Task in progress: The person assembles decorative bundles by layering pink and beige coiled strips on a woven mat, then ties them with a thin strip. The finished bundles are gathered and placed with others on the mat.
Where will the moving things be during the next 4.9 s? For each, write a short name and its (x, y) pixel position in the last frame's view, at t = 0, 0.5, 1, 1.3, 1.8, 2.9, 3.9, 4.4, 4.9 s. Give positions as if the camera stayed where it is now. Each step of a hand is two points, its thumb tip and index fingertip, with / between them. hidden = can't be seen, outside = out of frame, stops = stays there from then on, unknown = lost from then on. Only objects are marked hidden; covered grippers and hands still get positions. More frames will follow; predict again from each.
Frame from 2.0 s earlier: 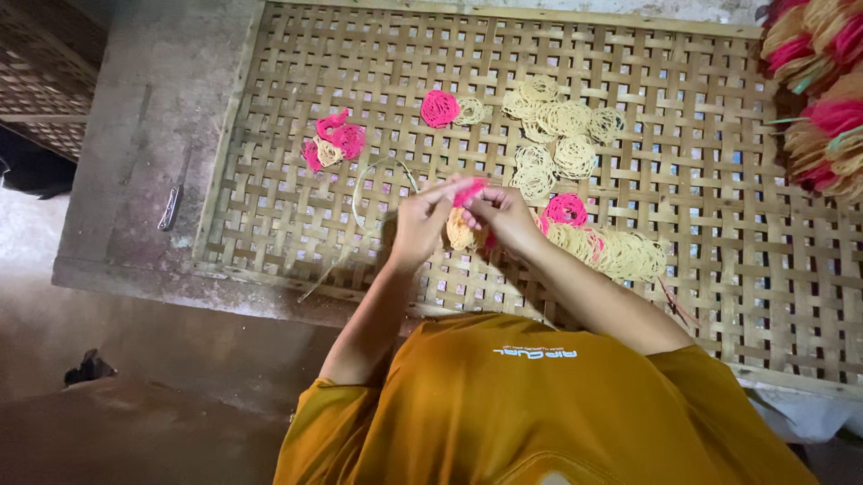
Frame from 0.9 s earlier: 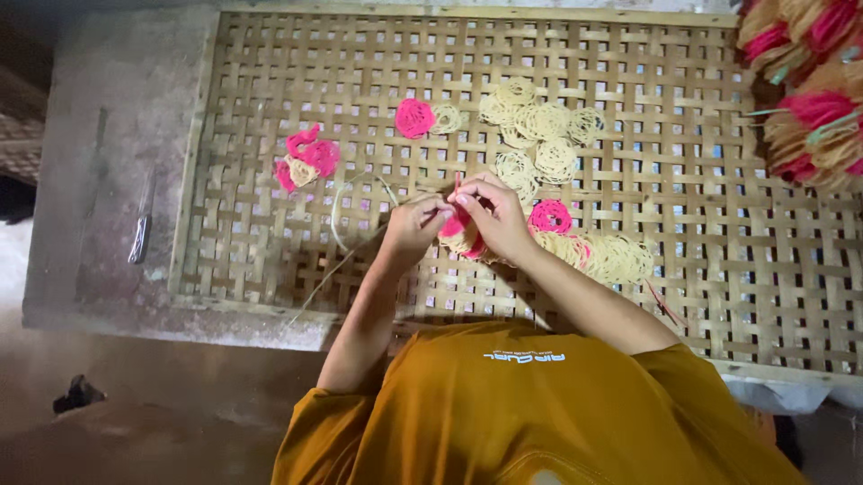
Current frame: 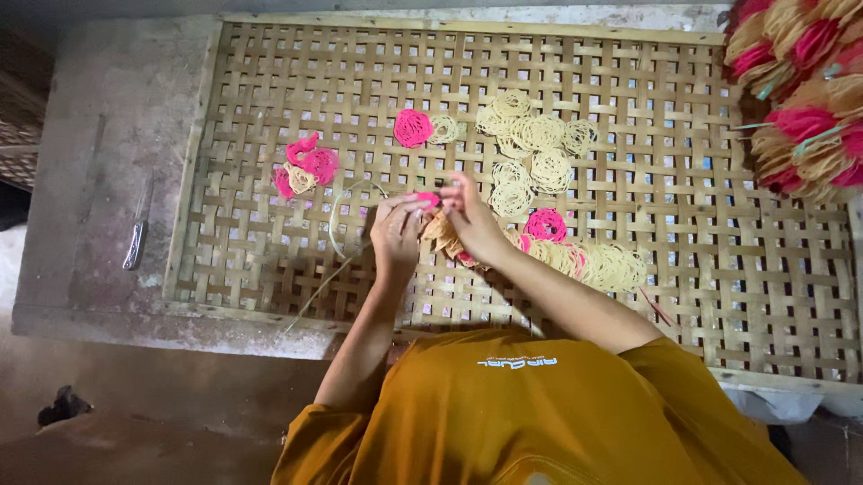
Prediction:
string of beige and pink coils: (546, 255) (542, 244) (546, 234) (545, 240) (534, 251) (535, 256) (515, 291) (528, 312) (549, 347)
pink coil: (426, 202) (388, 128) (393, 105) (380, 118) (404, 155) (405, 165) (415, 273) (418, 295) (447, 330)
beige coil: (444, 129) (444, 129) (444, 118) (429, 108) (406, 159) (415, 171) hidden hidden hidden
left hand: (417, 212)/(423, 204) (393, 145)/(391, 129) (436, 133)/(435, 100) (423, 112)/(420, 97) (396, 172)/(393, 148) (399, 192)/(390, 162) (365, 262)/(363, 247) (366, 292)/(364, 275) (387, 292)/(375, 271)
right hand: (443, 205)/(443, 178) (436, 205)/(433, 203) (451, 198)/(446, 198) (450, 188)/(441, 193) (434, 207)/(430, 220) (425, 212)/(422, 226) (639, 312)/(638, 300) (655, 350)/(661, 349) (791, 359)/(782, 356)

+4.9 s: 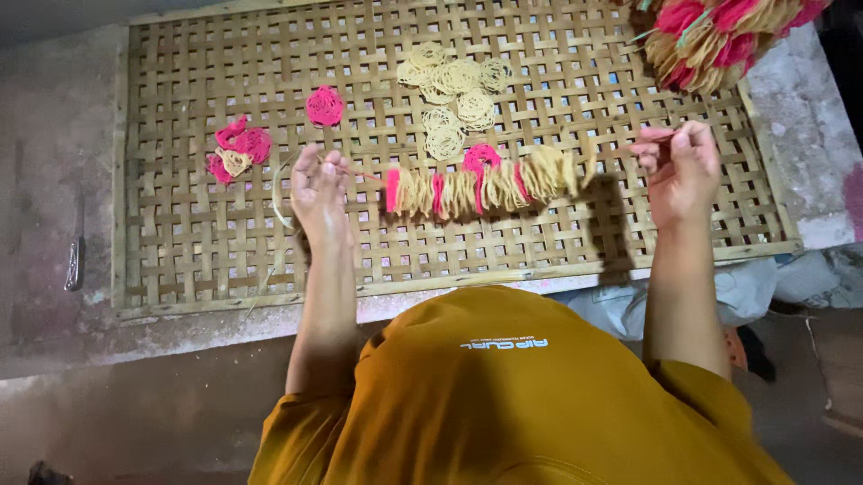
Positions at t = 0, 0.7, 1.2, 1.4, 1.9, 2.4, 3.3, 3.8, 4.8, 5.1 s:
string of beige and pink coils: (485, 186) (551, 169) (559, 141) (545, 136) (536, 129) (527, 135) (526, 134) (524, 128) (522, 122) (523, 129)
pink coil: (392, 190) (470, 185) (476, 165) (465, 169) (453, 153) (448, 159) (452, 158) (447, 151) hidden hidden
beige coil: (444, 141) (444, 141) (444, 141) (444, 141) (444, 131) (436, 132) (439, 135) (450, 158) (457, 181) (458, 182)
left hand: (332, 169)/(318, 153) (421, 172)/(425, 168) (471, 152)/(474, 148) (464, 137)/(468, 134) (431, 97)/(428, 87) (415, 104)/(420, 81) (416, 106)/(419, 88) (423, 114)/(428, 103) (414, 100)/(418, 89) (418, 109)/(421, 94)
right hand: (679, 138)/(674, 142) (722, 137)/(724, 140) (527, 155)/(518, 139) (466, 158)/(460, 156) (468, 126)/(463, 131) (441, 120)/(435, 127) (438, 121)/(432, 129) (445, 117)/(437, 115) (442, 103)/(437, 113) (439, 109)/(433, 116)

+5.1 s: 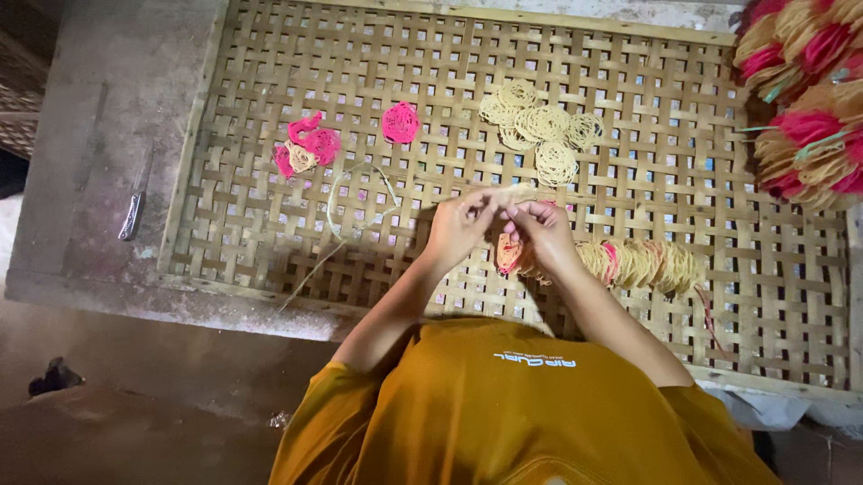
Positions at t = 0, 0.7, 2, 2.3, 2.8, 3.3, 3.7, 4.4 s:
beige coil: (556, 163) (556, 163) (491, 188) (495, 199) (496, 224) hidden hidden hidden
beige coil: hidden hidden (482, 224) (482, 224) (486, 219) (489, 214) (477, 192) (492, 200)
left hand: (490, 211)/(498, 194) (536, 209)/(539, 193) (476, 194)/(481, 177) (475, 207)/(482, 190) (487, 213)/(497, 202) (471, 227)/(489, 201) (469, 205)/(477, 187) (481, 211)/(489, 189)
right hand: (513, 212)/(504, 216) (524, 232)/(517, 229) (500, 216)/(494, 224) (500, 216)/(493, 224) (517, 218)/(507, 203) (519, 223)/(510, 224) (497, 225)/(492, 234) (498, 221)/(492, 230)

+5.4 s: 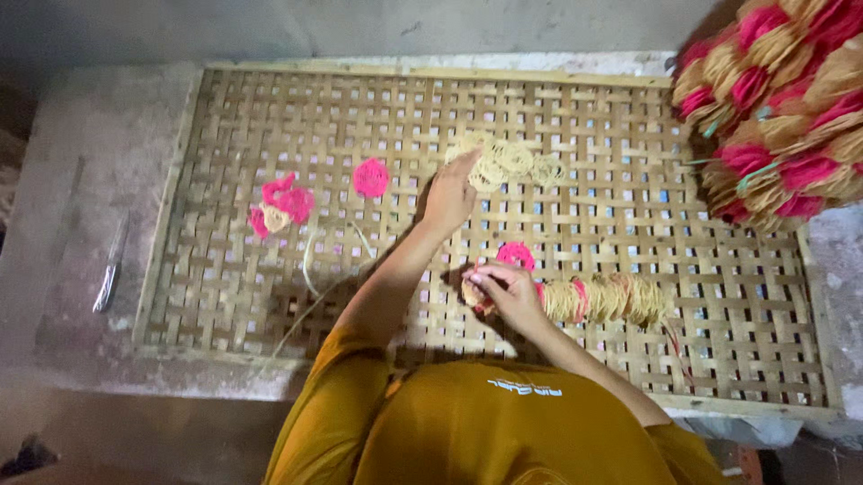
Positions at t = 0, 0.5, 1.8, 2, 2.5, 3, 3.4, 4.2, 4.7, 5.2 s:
beige coil: (465, 152) (475, 184) (462, 218) (467, 219) (473, 250) hidden hidden hidden hidden hidden
beige coil: hidden hidden (476, 197) (476, 197) (476, 197) (476, 197) (467, 192) (468, 245) hidden hidden
beige coil: hidden hidden hidden hidden hidden hidden hidden (517, 241) (517, 241) (492, 213)
left hand: (470, 188)/(476, 152) (471, 168)/(477, 158) (458, 222)/(449, 202) (456, 219)/(463, 202) (463, 255)/(473, 239) (487, 224)/(488, 193) (461, 195)/(465, 180) (446, 256)/(465, 239) (505, 239)/(517, 211) (479, 210)/(493, 206)
right hand: (476, 278)/(467, 278) (493, 254)/(483, 259) (485, 264)/(479, 265) (485, 256)/(478, 260) (475, 256)/(467, 257) (480, 264)/(474, 262) (492, 258)/(485, 262) (475, 255)/(467, 253) (466, 288)/(460, 287) (497, 253)/(490, 258)

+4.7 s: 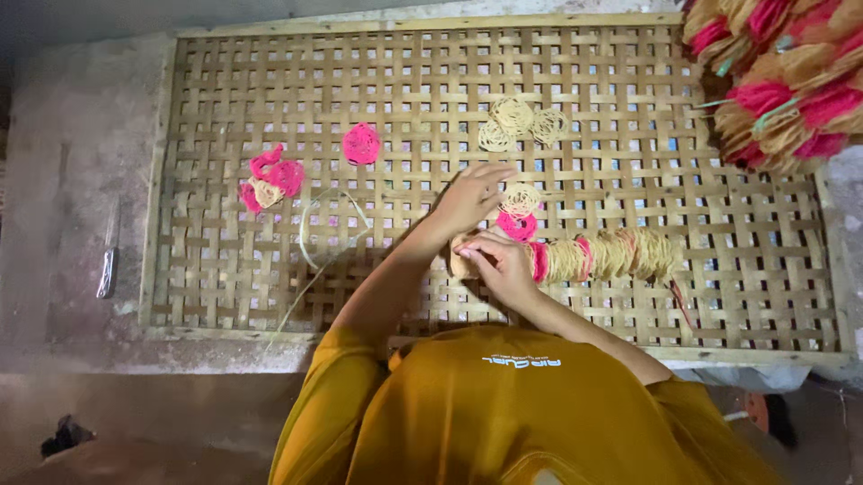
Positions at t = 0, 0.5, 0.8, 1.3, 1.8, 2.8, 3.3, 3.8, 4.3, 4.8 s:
beige coil: (519, 199) (491, 174) (468, 179) (468, 205) hidden hidden hidden hidden hidden hidden
beige coil: (512, 116) (512, 116) (512, 116) (512, 116) (512, 116) (499, 120) (451, 190) (468, 201) hidden hidden
beige coil: hidden hidden hidden hidden hidden (517, 129) (517, 129) (517, 129) (523, 118) (484, 164)
left hand: (506, 200)/(517, 170) (478, 172)/(493, 166) (457, 184)/(472, 169) (453, 215)/(472, 201) (497, 148)/(523, 114) (487, 125)/(493, 115) (440, 196)/(453, 177) (459, 206)/(479, 189) (509, 130)/(526, 113) (470, 178)/(484, 167)
right hand: (467, 253)/(462, 252) (499, 215)/(491, 221) (473, 216)/(467, 226) (482, 217)/(475, 205) (488, 220)/(486, 215) (498, 209)/(491, 213) (464, 208)/(457, 217) (476, 212)/(475, 200) (495, 208)/(487, 206) (490, 190)/(481, 196)

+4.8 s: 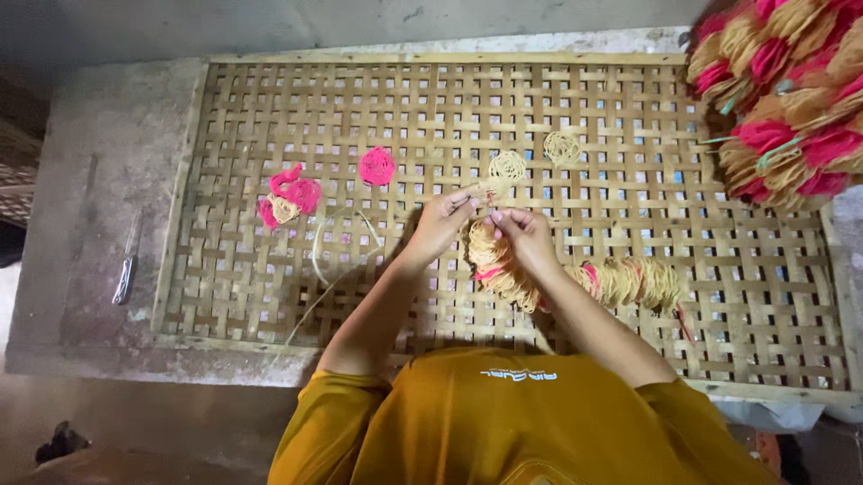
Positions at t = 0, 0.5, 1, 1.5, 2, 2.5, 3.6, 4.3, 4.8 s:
pink coil: (531, 228) (531, 228) (531, 228) (531, 228) (530, 196) (488, 198) (482, 242) (470, 248) (477, 234)
beige coil: (491, 190) (493, 199) (495, 207) (487, 193) hidden hidden (473, 199) (466, 198) (484, 221)
left hand: (477, 203)/(491, 193) (478, 212)/(490, 194) (488, 222)/(492, 189) (495, 208)/(506, 184) (523, 196)/(531, 181) (473, 206)/(484, 186) (468, 211)/(465, 172) (461, 211)/(471, 189) (474, 221)/(501, 201)
right hand: (496, 215)/(487, 221) (490, 220)/(481, 226) (503, 231)/(494, 237) (484, 257)/(477, 261) (518, 238)/(508, 241) (495, 230)/(485, 235) (503, 234)/(494, 234) (481, 225)/(476, 236) (494, 223)/(491, 212)

